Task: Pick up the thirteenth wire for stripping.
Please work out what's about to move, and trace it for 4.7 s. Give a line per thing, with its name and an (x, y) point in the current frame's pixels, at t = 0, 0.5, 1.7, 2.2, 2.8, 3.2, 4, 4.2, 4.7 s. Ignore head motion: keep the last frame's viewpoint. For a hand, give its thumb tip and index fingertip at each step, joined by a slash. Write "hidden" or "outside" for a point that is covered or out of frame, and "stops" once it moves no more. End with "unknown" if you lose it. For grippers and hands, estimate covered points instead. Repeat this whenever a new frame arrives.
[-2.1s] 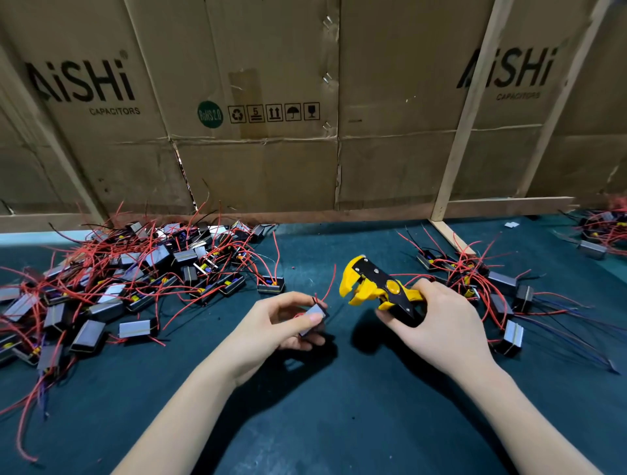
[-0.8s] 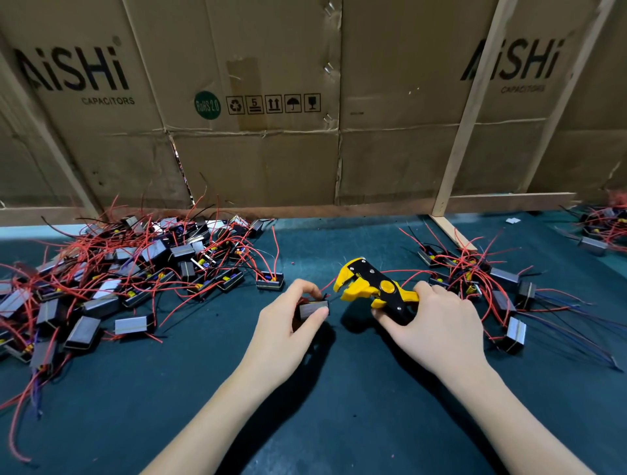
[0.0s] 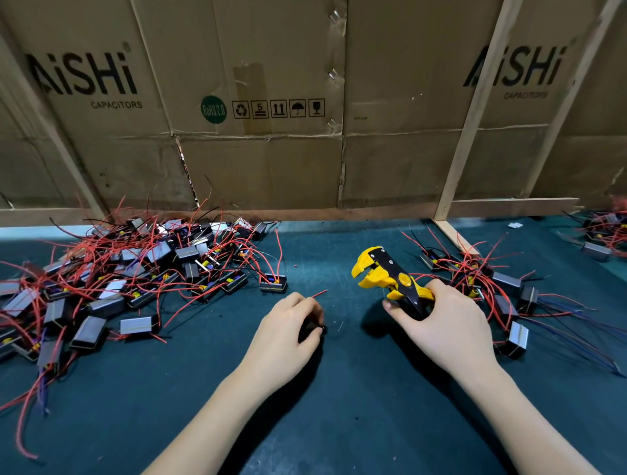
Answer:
yellow and black wire stripper: (394, 280) (389, 284) (364, 298) (365, 299) (361, 300) (359, 301) (375, 295) (369, 297) (364, 298)
left hand: (321, 327)/(322, 322) (320, 333)/(318, 334) (326, 312)/(320, 318) (314, 316)/(312, 314) (320, 320)/(317, 320) (319, 321)/(316, 321) (313, 319)/(319, 314) stops
right hand: (386, 302)/(422, 310) (384, 305)/(423, 312) (369, 324)/(405, 309) (372, 324)/(406, 308) (367, 323)/(401, 310) (369, 336)/(404, 328) (379, 318)/(417, 307) (373, 318)/(409, 306) (369, 323)/(405, 310)

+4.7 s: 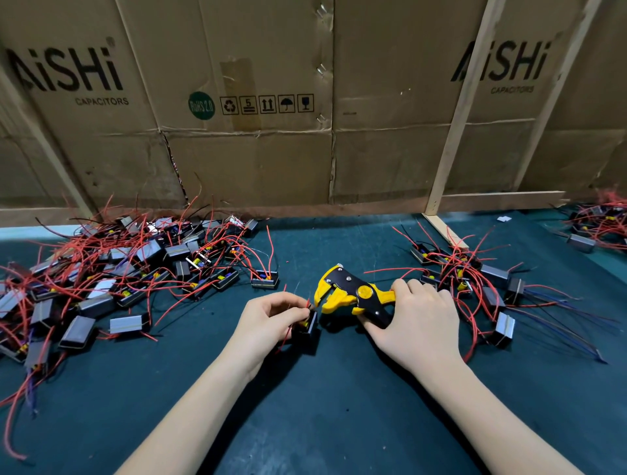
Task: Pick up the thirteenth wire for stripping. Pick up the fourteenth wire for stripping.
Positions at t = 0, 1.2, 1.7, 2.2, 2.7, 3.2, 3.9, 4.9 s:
yellow and black wire stripper: (355, 293) (349, 298) (361, 285) (398, 260) (390, 283) (434, 259) (388, 271) (375, 281)
small black module with wires: (306, 324) (311, 331) (305, 333) (389, 312) hidden hidden hidden hidden
small black module with wires: (265, 279) (265, 279) (265, 279) (265, 279) (266, 280) (295, 337) (299, 339) (288, 342)
left hand: (307, 315)/(312, 312) (311, 322)/(296, 311) (319, 317)/(305, 294) (336, 327)/(341, 285) (275, 299)/(269, 273) (287, 291)/(290, 290) (295, 306)/(284, 314) (316, 303)/(327, 314)
right hand: (360, 317)/(395, 304) (367, 328)/(397, 317) (371, 309)/(406, 293) (386, 282)/(412, 287) (385, 283)/(375, 322) (404, 261)/(400, 287) (372, 301)/(365, 293) (387, 312)/(413, 299)

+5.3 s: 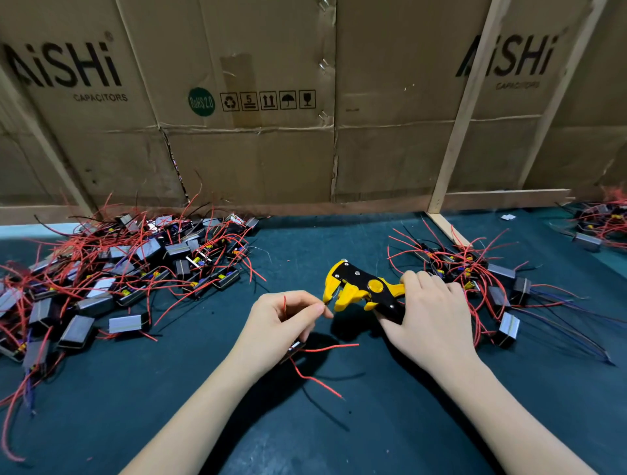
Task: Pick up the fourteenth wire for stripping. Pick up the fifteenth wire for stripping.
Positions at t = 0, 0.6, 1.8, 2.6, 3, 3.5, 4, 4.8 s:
yellow and black wire stripper: (364, 287) (364, 289) (371, 281) (362, 290) (382, 275) (395, 267) (363, 293) (424, 261)
small black module with wires: (292, 349) (293, 349) (292, 356) (285, 361) (288, 352) (357, 286) hidden hidden
left hand: (321, 304)/(329, 320) (321, 308)/(330, 323) (331, 316)/(326, 346) (329, 327)/(314, 352) (305, 304)/(295, 328) (288, 297)/(266, 245) (216, 294)/(212, 279) (244, 296)/(231, 267)
right hand: (379, 314)/(409, 301) (383, 318)/(408, 310) (381, 307)/(412, 293) (380, 316)/(408, 313) (388, 292)/(420, 287) (392, 286)/(420, 284) (356, 312)/(372, 300) (421, 280)/(455, 286)

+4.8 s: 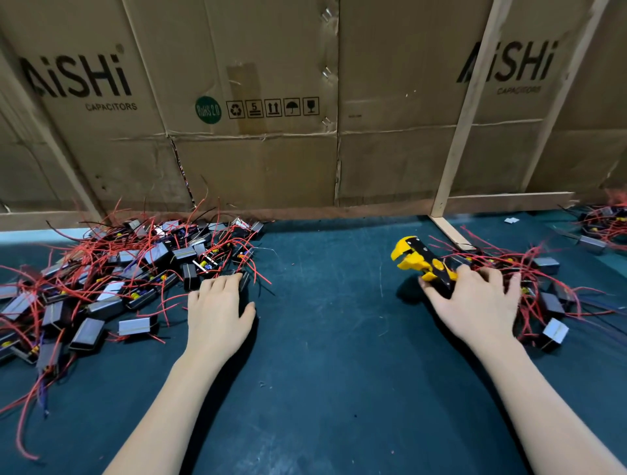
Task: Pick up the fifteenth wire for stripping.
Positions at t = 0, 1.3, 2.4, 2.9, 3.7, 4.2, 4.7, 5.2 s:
yellow and black wire stripper: (427, 264) (382, 284) (360, 290) (361, 291) (387, 284) (376, 285) (362, 297) (362, 300)
small black module with wires: (242, 284) (303, 336) (311, 345) (312, 346) (308, 342) (303, 346) (309, 351) (308, 353)
left hand: (250, 299)/(237, 271) (313, 313)/(316, 316) (320, 315)/(321, 327) (323, 315)/(324, 328) (323, 321)/(320, 328) (319, 325)/(315, 331) (324, 328)/(321, 336) (327, 329)/(322, 338)
right hand: (425, 283)/(459, 289) (377, 302)/(409, 306) (379, 314)/(409, 303) (379, 318)/(407, 310) (402, 307)/(434, 294) (397, 307)/(424, 290) (383, 320)/(408, 297) (384, 324)/(410, 313)

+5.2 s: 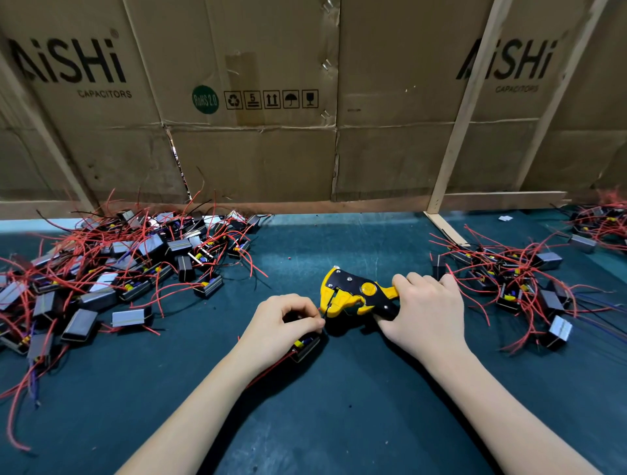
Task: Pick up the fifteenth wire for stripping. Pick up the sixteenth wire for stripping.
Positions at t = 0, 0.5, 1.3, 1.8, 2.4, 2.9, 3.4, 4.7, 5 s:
yellow and black wire stripper: (359, 294) (383, 275) (366, 306) (430, 255) (377, 278) (360, 286) (356, 287) (364, 287) (359, 289)
small black module with wires: (208, 285) (208, 285) (226, 285) (290, 311) (304, 319) stops
left hand: (323, 322)/(319, 331) (316, 317)/(320, 317) (228, 293)/(228, 281) (315, 315)/(311, 308) (315, 313)/(319, 312) (321, 310)/(323, 315) (322, 310)/(321, 317) stops
right hand: (379, 319)/(405, 307) (383, 294)/(417, 287) (371, 324)/(391, 307) (428, 276)/(459, 275) (385, 300)/(416, 292) (378, 303)/(403, 287) (382, 297)/(402, 289) (385, 302)/(402, 286) (378, 307)/(398, 296)

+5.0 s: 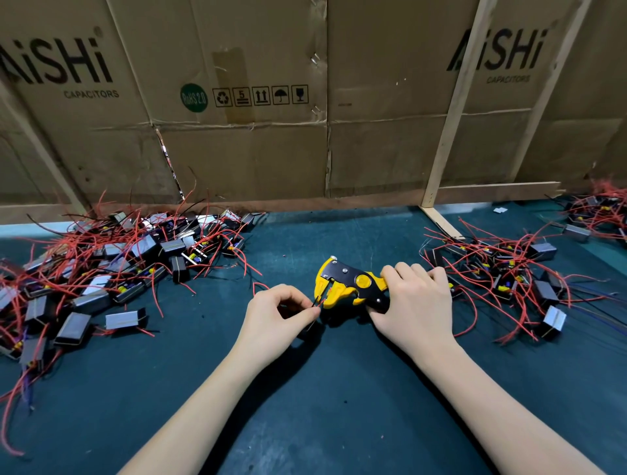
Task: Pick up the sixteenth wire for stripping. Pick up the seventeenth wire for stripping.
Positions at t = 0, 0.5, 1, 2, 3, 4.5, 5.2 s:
yellow and black wire stripper: (354, 285) (353, 287) (389, 264) (385, 295) (369, 266) (408, 254) (361, 274)
small black module with wires: (179, 268) (179, 268) (179, 268) (183, 274) (216, 280) (289, 317) (294, 314)
left hand: (316, 312)/(310, 315) (317, 313)/(312, 315) (326, 317)/(301, 299) (194, 294)/(184, 273) (251, 277)/(232, 295) (320, 312)/(325, 309) (319, 301)/(317, 322)
right hand: (373, 302)/(392, 291) (374, 314)/(394, 307) (394, 284)/(420, 280) (391, 309)/(414, 300) (356, 295)/(372, 303) (387, 270)/(412, 289) (369, 295)/(407, 278)

